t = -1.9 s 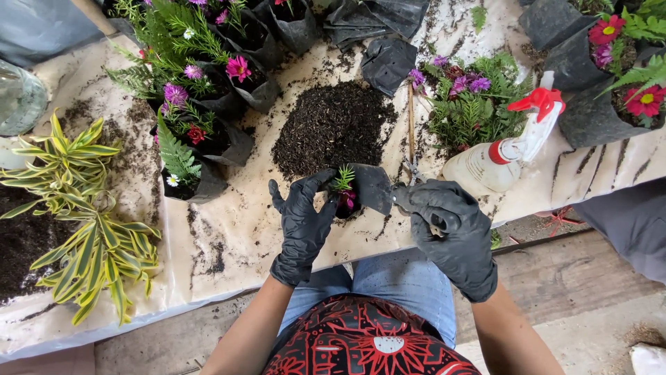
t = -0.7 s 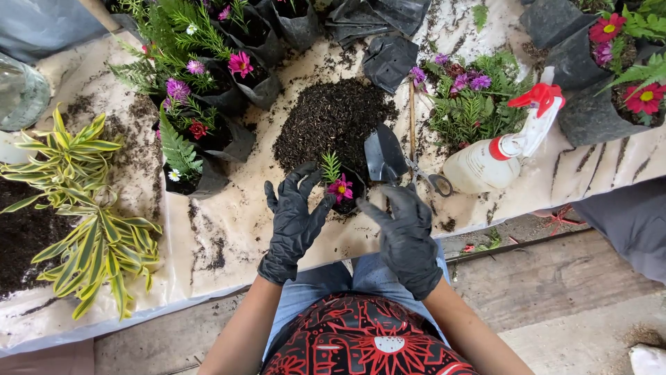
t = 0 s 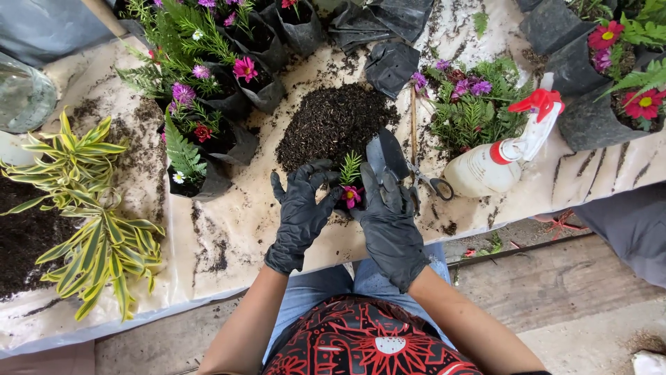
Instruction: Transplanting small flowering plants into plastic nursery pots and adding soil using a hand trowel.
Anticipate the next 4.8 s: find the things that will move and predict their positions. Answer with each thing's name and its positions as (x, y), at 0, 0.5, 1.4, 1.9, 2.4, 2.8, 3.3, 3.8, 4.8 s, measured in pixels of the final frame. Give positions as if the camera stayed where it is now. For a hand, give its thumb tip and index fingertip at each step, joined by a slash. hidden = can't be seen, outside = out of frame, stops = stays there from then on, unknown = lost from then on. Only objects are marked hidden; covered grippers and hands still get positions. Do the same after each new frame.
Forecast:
white spray bottle with red trigger: (501, 154) (501, 154) (501, 154) (502, 156) (443, 251) (430, 242) (425, 240) (424, 236) (407, 230)
left hand: (346, 187)/(341, 171) (344, 187)/(342, 171) (359, 215)/(324, 177) (357, 205)/(327, 176) (321, 222)/(299, 197) (319, 215)/(297, 195) (324, 215)/(299, 194) (327, 215)/(296, 194) (320, 214)/(292, 194)
right hand: (335, 217)/(364, 175) (353, 203)/(365, 176) (493, 184)/(556, 162) (544, 124)/(552, 98) (418, 226)/(428, 203) (397, 212)/(408, 200) (392, 206)/(403, 192) (382, 204)/(395, 191) (375, 218)/(387, 205)

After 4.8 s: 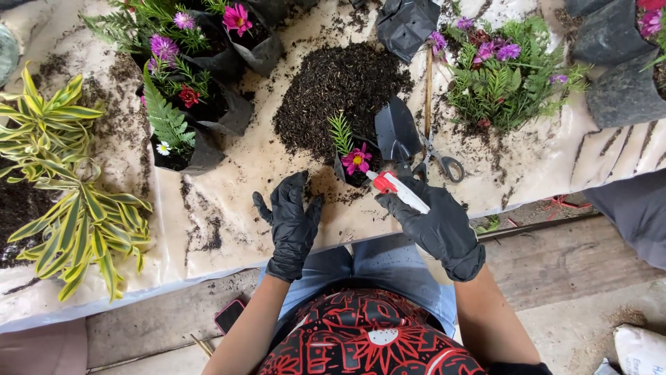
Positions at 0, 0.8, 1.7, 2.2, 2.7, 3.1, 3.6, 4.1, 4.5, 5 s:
white spray bottle with red trigger: (418, 214) (423, 216) (429, 198) (435, 195) (449, 200) (538, 188) (535, 145) (534, 152) stops
left hand: (319, 192)/(289, 169) (321, 194)/(290, 171) (324, 199)/(301, 172) (322, 198)/(301, 171) (321, 194)/(293, 171) (314, 201)/(303, 176) (313, 201)/(302, 176) (314, 200)/(301, 177) (347, 198)/(315, 166) (353, 189)/(324, 158)
right hand: (383, 199)/(395, 184) (389, 190)/(400, 187) (396, 172)/(410, 168) (401, 168)/(416, 161) (420, 182)/(434, 170) (583, 136)/(556, 133) (593, 106)/(599, 98) (512, 164)/(564, 154) (404, 193)/(414, 162) (368, 168)/(382, 143)

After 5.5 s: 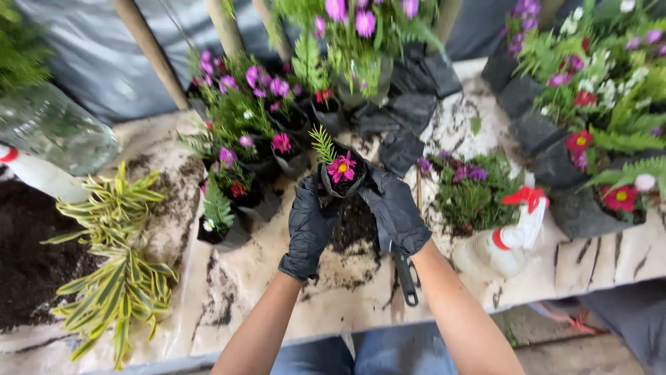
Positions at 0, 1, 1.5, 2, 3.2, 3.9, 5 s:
black hand trowel: (401, 266) (401, 266) (401, 266) (401, 266) (421, 222) (442, 220) (412, 160)
black nursery bag with pink flower and green sprig: (342, 174) (318, 112) (318, 108) stops
empty black plastic nursery bag: (402, 152) (402, 152) (402, 152) (402, 152) (416, 118) (407, 111) (422, 112)
pile of dark potting soil: (352, 222) (352, 222) (352, 222) (352, 222) (352, 222) (352, 222) (367, 175)
left hand: (349, 195)/(319, 167) (337, 117)/(322, 117) (343, 123)/(311, 124) (308, 180)/(302, 162) (400, 128)/(385, 118) (382, 102)/(378, 102) (339, 133)/(330, 137)
right hand: (359, 197)/(361, 174) (334, 121)/(340, 105) (335, 119)/(341, 104) (398, 234)/(408, 211) (435, 247)/(434, 232) (463, 257)/(468, 247) (423, 181)/(431, 171)

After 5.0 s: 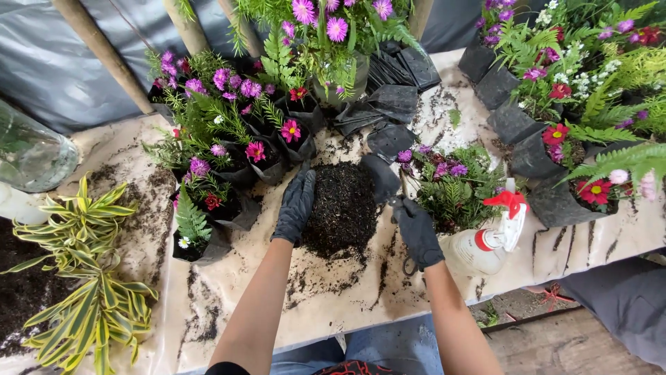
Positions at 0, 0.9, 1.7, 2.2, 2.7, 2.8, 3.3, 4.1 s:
black hand trowel: (386, 185) (380, 179) (405, 211) (379, 213) (367, 213) (372, 208) (364, 172) (397, 238)
pile of dark potting soil: (340, 208) (345, 216) (340, 218) (344, 215) (338, 219) (338, 220) (345, 221) (335, 222)
left hand: (313, 165)/(305, 167) (331, 156)/(328, 159) (272, 229)/(278, 211) (291, 217)/(303, 194) (302, 190)/(266, 183) (298, 190)/(266, 185) (323, 170)/(316, 163) (297, 256)/(285, 232)
right hand: (398, 205)/(405, 195) (394, 195)/(399, 188) (415, 236)/(429, 220) (390, 248)/(404, 226) (381, 248)/(393, 223) (388, 242)/(401, 218) (378, 185)/(384, 176) (405, 264)/(415, 247)

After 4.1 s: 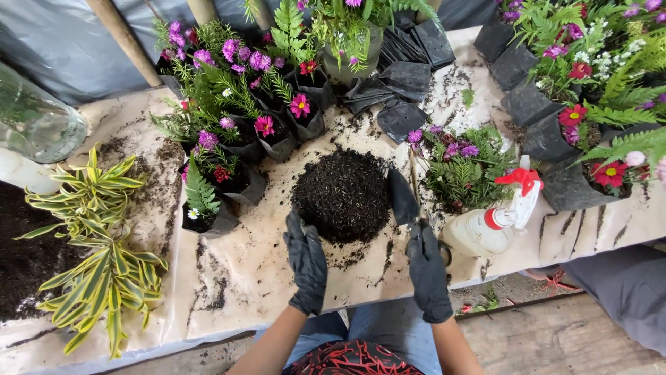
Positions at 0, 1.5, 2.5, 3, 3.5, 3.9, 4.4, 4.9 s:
black hand trowel: (406, 206) (406, 179) (385, 182) stops
empty black plastic nursery bag: (402, 120) (402, 120) (401, 120) (389, 115) (386, 117) (344, 166) (338, 196) (337, 205)
pile of dark potting soil: (342, 196) (350, 197) (318, 195) stops
left hand: (304, 227)/(292, 204) (282, 206)/(293, 185) (312, 204)/(300, 183) (309, 199)/(298, 180) (310, 198)/(300, 181) (306, 180)/(300, 156) (308, 191)/(310, 177) (311, 208)/(318, 193)
right hand: (411, 240)/(421, 224) (396, 212)/(412, 194) (387, 139)/(396, 129) (413, 109)/(402, 107) (402, 118)/(402, 118) (355, 180)/(362, 169) (363, 205)/(372, 184) (360, 204)/(364, 179)

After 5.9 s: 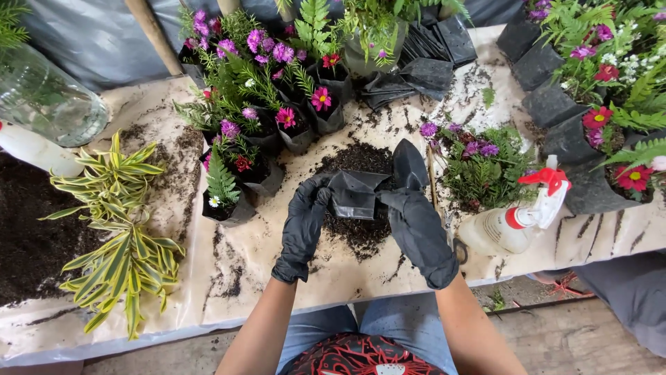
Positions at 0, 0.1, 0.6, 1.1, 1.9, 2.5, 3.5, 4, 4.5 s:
empty black plastic nursery bag: (356, 194) (358, 193) (368, 208) (372, 205) (373, 221) (381, 222) (374, 214) (378, 226) (380, 230)
left hand: (331, 187)/(326, 174) (330, 189)/(325, 175) (337, 202)/(340, 193) (360, 200)/(358, 187) (349, 209)/(353, 205) (363, 218)/(367, 205) (341, 198)/(344, 192) (348, 196)/(354, 199) (344, 196)/(363, 193)
right hand: (375, 208)/(380, 192) (379, 207)/(384, 192) (370, 206)/(372, 198) (361, 214)/(363, 211) (368, 236)/(373, 229) (387, 220)/(381, 205) (411, 230)/(402, 212) (411, 195)/(365, 199) (382, 224)/(371, 205)

